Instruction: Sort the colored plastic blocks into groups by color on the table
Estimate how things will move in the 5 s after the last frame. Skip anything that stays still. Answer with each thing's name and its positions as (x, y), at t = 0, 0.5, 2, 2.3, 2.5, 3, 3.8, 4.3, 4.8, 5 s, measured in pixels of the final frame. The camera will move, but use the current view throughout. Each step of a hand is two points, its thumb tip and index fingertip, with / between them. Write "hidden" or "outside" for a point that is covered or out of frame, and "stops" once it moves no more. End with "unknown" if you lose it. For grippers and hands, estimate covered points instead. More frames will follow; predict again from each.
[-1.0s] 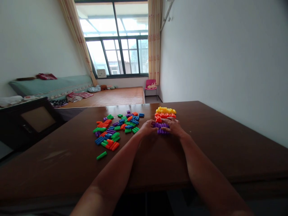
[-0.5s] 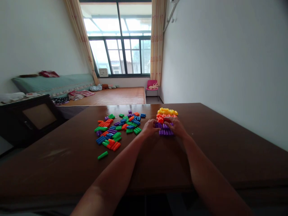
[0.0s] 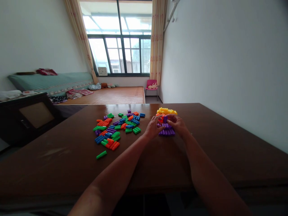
wide purple plastic block: (111, 130) (111, 130) hidden (118, 119) (142, 120) (164, 125) (164, 130) stops
left hand: (163, 127)/(163, 117) (155, 124)/(157, 120) (113, 121)/(114, 119) (121, 119)/(123, 117) (140, 121)/(141, 119) (162, 124)/(161, 123) (162, 134)/(163, 129) (142, 115)/(143, 113) unknown
right hand: (168, 121)/(168, 116) (179, 124)/(178, 125) unknown

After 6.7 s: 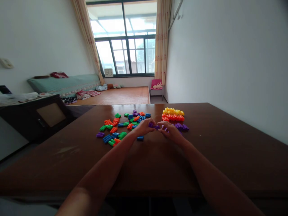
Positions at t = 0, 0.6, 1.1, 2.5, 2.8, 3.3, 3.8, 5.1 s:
small purple plastic block: (152, 125) (163, 131) (163, 131) (161, 132) (161, 132) hidden hidden hidden
purple plastic block: (136, 115) (136, 115) (136, 115) (135, 113) (136, 113) (163, 123) (161, 127) hidden
left hand: (155, 130)/(155, 126) (161, 130)/(161, 128) (162, 135)/(162, 130) (137, 116)/(138, 114) (135, 116)/(136, 113) (164, 129)/(165, 122) (162, 132)/(164, 123) (136, 112)/(135, 110)
right hand: (159, 130)/(157, 125) (180, 129)/(183, 130) (179, 129)/(182, 131) (175, 123)/(176, 124) (175, 123)/(176, 124) (166, 125)/(166, 120) (182, 123)/(181, 121) (182, 123)/(181, 123)

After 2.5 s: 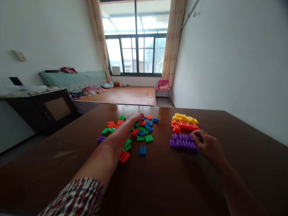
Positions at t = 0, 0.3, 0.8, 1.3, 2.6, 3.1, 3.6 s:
purple plastic block: (142, 116) (142, 117) (176, 135) (172, 137) hidden hidden hidden
small purple plastic block: (141, 114) (141, 114) (141, 114) (141, 114) (141, 114) (142, 113) (175, 126)
left hand: (143, 120)/(144, 118) (141, 120)/(143, 116) (176, 141)/(178, 133) (173, 144)/(176, 133) (143, 115)/(142, 113) (143, 118)/(144, 115) (175, 130)/(176, 125)
right hand: (192, 136)/(192, 136) (191, 136)/(191, 137) (181, 138)/(180, 131) (199, 136)/(197, 133) (200, 137)/(198, 136) (198, 136)/(196, 135) (193, 134)/(190, 132)

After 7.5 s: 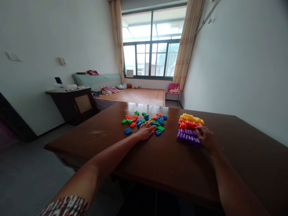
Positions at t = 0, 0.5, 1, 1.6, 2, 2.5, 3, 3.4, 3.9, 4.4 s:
green plastic block: (161, 128) (161, 128) (159, 129) (203, 118) (215, 132) (216, 130) stops
left hand: (155, 132)/(156, 126) (132, 119)/(131, 118) (136, 118)/(138, 119) (136, 119)/(137, 121) (135, 119)/(136, 120) (136, 120)/(136, 121) (136, 120)/(136, 121) (136, 120)/(137, 121) (138, 121)/(139, 122) (137, 121)/(139, 123)
right hand: (197, 131)/(195, 129) (180, 133)/(179, 131) (159, 129)/(160, 127) (202, 121)/(204, 121) (218, 135)/(216, 132) (222, 136)/(216, 130) (222, 137)/(219, 130) (223, 138)/(220, 130) (179, 127)/(174, 123) (155, 124)/(153, 124)

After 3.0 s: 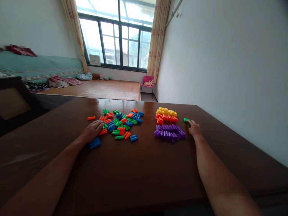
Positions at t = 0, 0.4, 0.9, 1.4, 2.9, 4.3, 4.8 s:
small green plastic block: hidden hidden hidden (126, 127) (193, 126) (189, 126) (188, 125)
left hand: (104, 124)/(106, 124) (105, 124)/(106, 124) (107, 125)/(110, 125) (107, 125)/(109, 126) (106, 123)/(107, 120) (104, 124)/(104, 120) (93, 116)/(95, 116)
right hand: (191, 127)/(188, 121) (192, 128)/(189, 121) (157, 125)/(151, 122) (131, 125)/(128, 125) (194, 123)/(195, 126) (192, 125)/(192, 124) (193, 125)/(193, 124)

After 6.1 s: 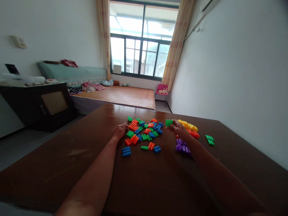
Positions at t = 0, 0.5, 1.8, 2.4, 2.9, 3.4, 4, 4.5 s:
green plastic block: (169, 123) (221, 141) (216, 142) stops
green plastic block: (146, 137) (146, 137) (146, 137) (145, 134) (221, 139) (215, 137) hidden hidden
right hand: (169, 124)/(168, 122) (223, 138)/(226, 140) (194, 130)/(193, 126) (146, 138)/(142, 134) (218, 139)/(218, 134) (216, 136)/(214, 133) (200, 134)/(207, 135) (216, 134)/(214, 136)

